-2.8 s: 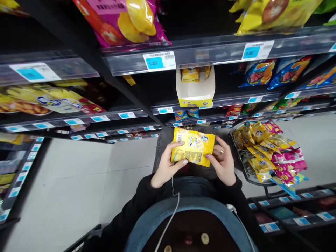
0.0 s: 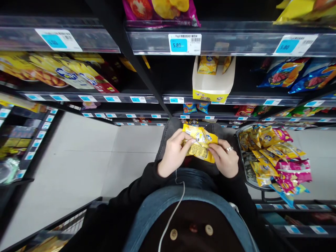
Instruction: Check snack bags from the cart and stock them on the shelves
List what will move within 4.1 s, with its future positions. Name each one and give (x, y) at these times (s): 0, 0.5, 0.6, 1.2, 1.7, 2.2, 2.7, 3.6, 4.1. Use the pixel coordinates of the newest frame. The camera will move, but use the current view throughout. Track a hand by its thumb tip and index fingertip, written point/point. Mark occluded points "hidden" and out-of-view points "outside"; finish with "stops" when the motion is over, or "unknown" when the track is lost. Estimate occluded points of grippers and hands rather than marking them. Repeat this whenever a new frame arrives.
small yellow snack bag: (200, 143) (198, 143) (199, 144) (204, 153) (204, 161) (199, 156) (204, 146) (211, 152) (211, 161)
left hand: (193, 139)/(191, 144) (192, 138)/(184, 136) (192, 138)/(182, 133) (194, 151)/(195, 149) (192, 159)/(192, 156) (184, 144)/(188, 150) (193, 151)/(189, 133) (210, 157)/(205, 148) (208, 162)/(206, 157)
right hand: (210, 149)/(206, 145) (214, 145)/(213, 144) (216, 145)/(215, 143) (220, 144)/(221, 140) (217, 154)/(211, 152) (214, 162)/(210, 160) (215, 149)/(213, 146) (221, 157)/(215, 151) (224, 167)/(221, 152)

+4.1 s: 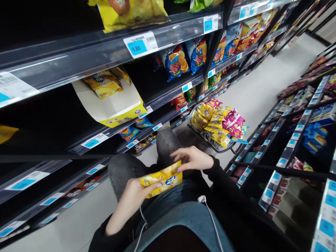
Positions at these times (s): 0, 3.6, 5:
small yellow snack bag: hidden (132, 182) (143, 231)
left hand: (162, 183)/(161, 178) (85, 203)/(103, 166) outside/(130, 240)
right hand: (173, 177)/(168, 163) (139, 161)/(125, 166) (160, 216)/(155, 201)

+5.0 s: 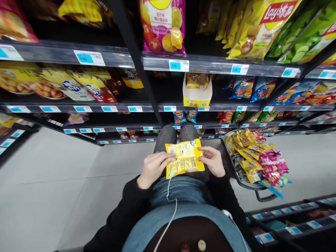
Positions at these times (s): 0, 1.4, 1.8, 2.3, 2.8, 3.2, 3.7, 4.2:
small yellow snack bag: (184, 158) (184, 153) (185, 154) (185, 154) (186, 159) (186, 162) (187, 166) (194, 158)
left hand: (174, 158)/(175, 158) (179, 154)/(179, 153) (179, 151)/(179, 154) (179, 151)/(177, 151) (179, 154)/(179, 159) (179, 159)/(182, 160) (177, 162)/(181, 165) (182, 160)/(184, 157)
right hand: (197, 159)/(197, 150) (189, 152)/(191, 151) (191, 149)/(193, 152) (189, 148)/(194, 152) (192, 153)/(197, 150) (192, 153)/(189, 152) (194, 156)/(196, 161) (204, 154)/(201, 154)

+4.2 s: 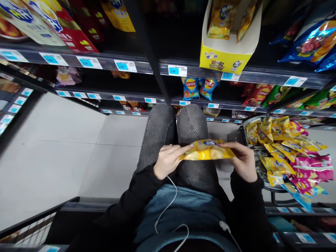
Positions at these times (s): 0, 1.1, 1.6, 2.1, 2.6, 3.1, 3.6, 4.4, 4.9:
small yellow snack bag: (206, 150) (200, 147) (205, 174) (209, 156) (291, 175) (281, 170) (274, 166) hidden hidden
right hand: (225, 150)/(219, 148) (221, 149)/(219, 154) (245, 176)/(227, 170) (246, 162)/(233, 147) (298, 181)/(308, 180) unknown

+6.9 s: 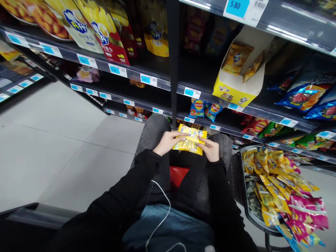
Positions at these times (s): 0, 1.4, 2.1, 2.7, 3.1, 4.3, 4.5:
small yellow snack bag: (191, 139) (189, 143) (193, 144) (192, 136) (193, 134) (289, 199) (309, 213)
left hand: (186, 138)/(187, 136) (186, 139)/(186, 136) (186, 145)/(184, 143) (182, 134)/(184, 135) (185, 136)/(182, 128) (190, 141)/(189, 144) (190, 142)/(189, 145)
right hand: (197, 144)/(197, 138) (198, 141)/(201, 138) (203, 141)/(199, 139) (207, 139)/(203, 140) (201, 138)/(203, 137) unknown

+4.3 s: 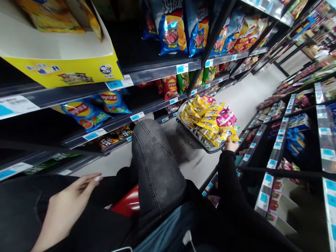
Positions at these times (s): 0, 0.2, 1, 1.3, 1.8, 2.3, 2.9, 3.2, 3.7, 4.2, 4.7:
small yellow snack bag: (212, 135) (224, 131) (219, 130) hidden hidden hidden hidden hidden hidden hidden hidden
small yellow snack bag: (90, 18) (90, 18) (90, 18) (90, 18) (75, 19) (49, 21) (85, 172) (87, 169) (85, 175) (82, 179) (96, 174)
left hand: (97, 176)/(101, 178) (99, 178)/(103, 179) (101, 180)/(105, 178) (98, 184)/(106, 180) (94, 189)/(102, 185) (91, 187)/(101, 182) (54, 202)/(29, 176) (61, 193)/(54, 173) (53, 196)/(61, 185) (46, 192)/(63, 188) (62, 189)/(76, 182)

